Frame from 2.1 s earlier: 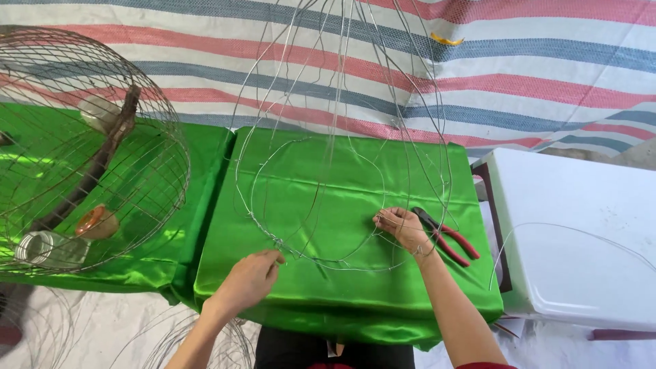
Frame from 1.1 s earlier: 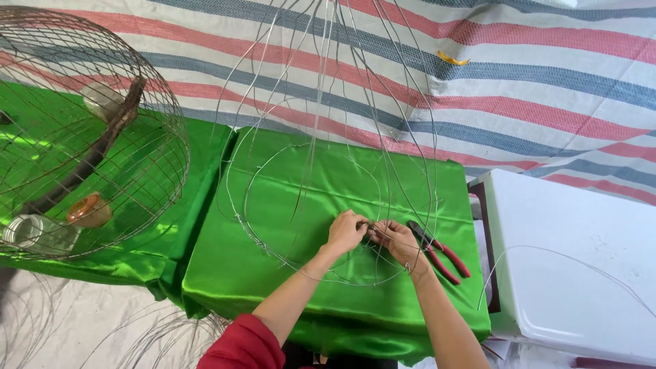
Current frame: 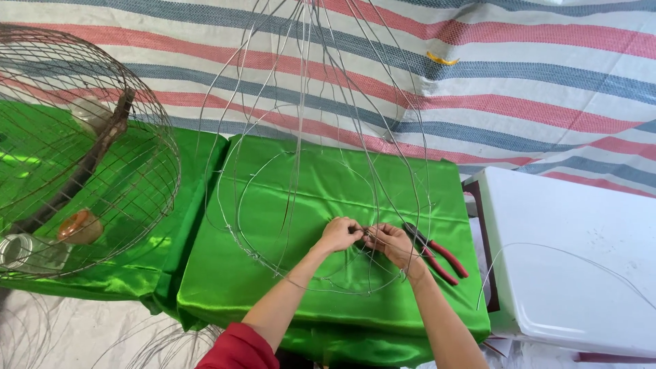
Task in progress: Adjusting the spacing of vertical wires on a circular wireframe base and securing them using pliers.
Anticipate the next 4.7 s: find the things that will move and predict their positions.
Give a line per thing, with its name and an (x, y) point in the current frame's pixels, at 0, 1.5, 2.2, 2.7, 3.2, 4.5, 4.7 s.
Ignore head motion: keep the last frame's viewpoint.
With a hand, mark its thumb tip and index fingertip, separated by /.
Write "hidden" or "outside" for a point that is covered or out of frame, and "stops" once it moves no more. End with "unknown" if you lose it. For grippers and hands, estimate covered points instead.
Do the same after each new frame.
left hand: (361, 234)/(362, 233) (365, 226)/(364, 226) (368, 226)/(367, 227) stops

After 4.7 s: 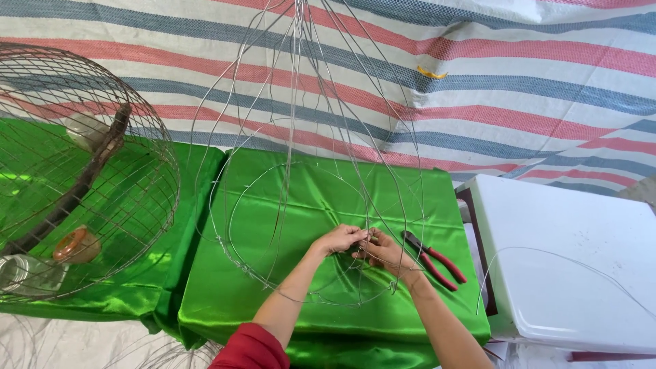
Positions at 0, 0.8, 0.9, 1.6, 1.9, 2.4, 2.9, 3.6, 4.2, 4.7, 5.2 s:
right hand: (356, 240)/(364, 237) (356, 240)/(363, 238) (356, 240)/(362, 238) (356, 239)/(363, 238) (357, 238)/(364, 239) (358, 238)/(363, 238) (359, 235)/(362, 236) (370, 226)/(366, 228) stops

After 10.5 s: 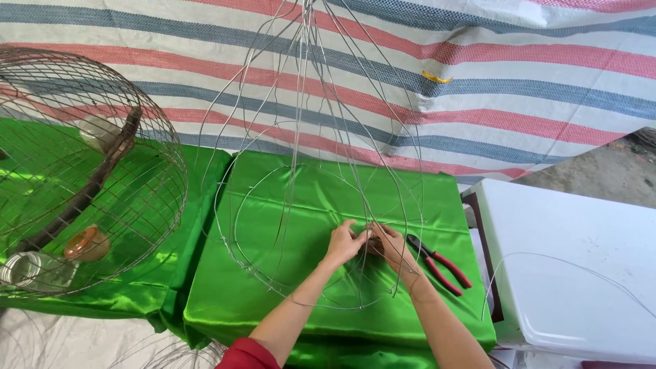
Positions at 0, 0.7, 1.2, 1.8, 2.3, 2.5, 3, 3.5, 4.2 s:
left hand: (369, 233)/(356, 224) (344, 248)/(342, 237) (341, 249)/(340, 240) (342, 251)/(340, 239) (342, 252)/(340, 241) (345, 251)/(341, 242) (345, 252)/(341, 243) (335, 269)/(334, 249) (318, 280)/(325, 254)
right hand: (369, 222)/(369, 224) (383, 224)/(388, 209) (384, 228)/(380, 217) (406, 234)/(401, 227) (431, 247)/(435, 235) (421, 260)/(433, 241) (428, 249)/(434, 247) (424, 254)/(431, 245) (405, 229)/(403, 226)

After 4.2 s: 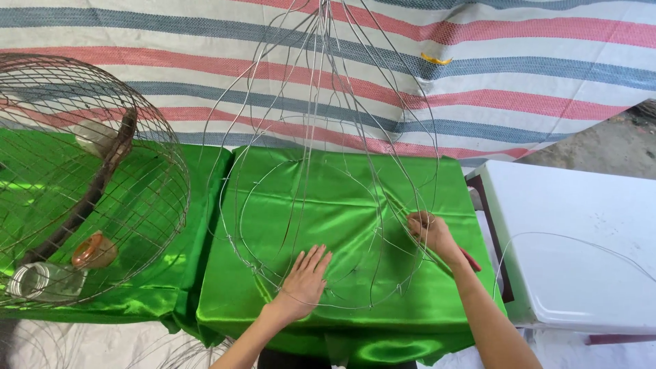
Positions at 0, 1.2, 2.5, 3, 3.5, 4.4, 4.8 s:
silver wire cage frame: (324, 176) (324, 176) (324, 176) (324, 176) (324, 176) (308, 178) (304, 176)
left hand: (326, 281)/(330, 253) outside/(338, 335) unknown
right hand: (410, 223)/(407, 219) (433, 233)/(434, 232) (598, 215)/(578, 215) unknown

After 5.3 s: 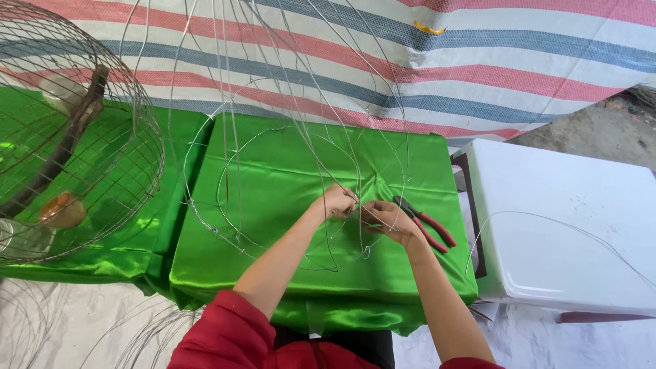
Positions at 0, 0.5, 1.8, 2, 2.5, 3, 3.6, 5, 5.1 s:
silver wire cage frame: (275, 141) (278, 141) (268, 139) (261, 137) (257, 135) (257, 134) (258, 133) stops
left hand: (353, 203)/(357, 202) (354, 213)/(355, 195) (357, 210)/(359, 191) (357, 202)/(360, 185) (360, 197)/(365, 179) (363, 198)/(366, 174) (360, 198)/(368, 176) (362, 195)/(360, 190) (362, 196)/(359, 191)
right hand: (361, 210)/(362, 211) (357, 196)/(357, 193) (395, 171)/(387, 166) (400, 164)/(392, 159) (391, 171)/(380, 173) (377, 183)/(366, 182) (372, 186)/(362, 184) stops

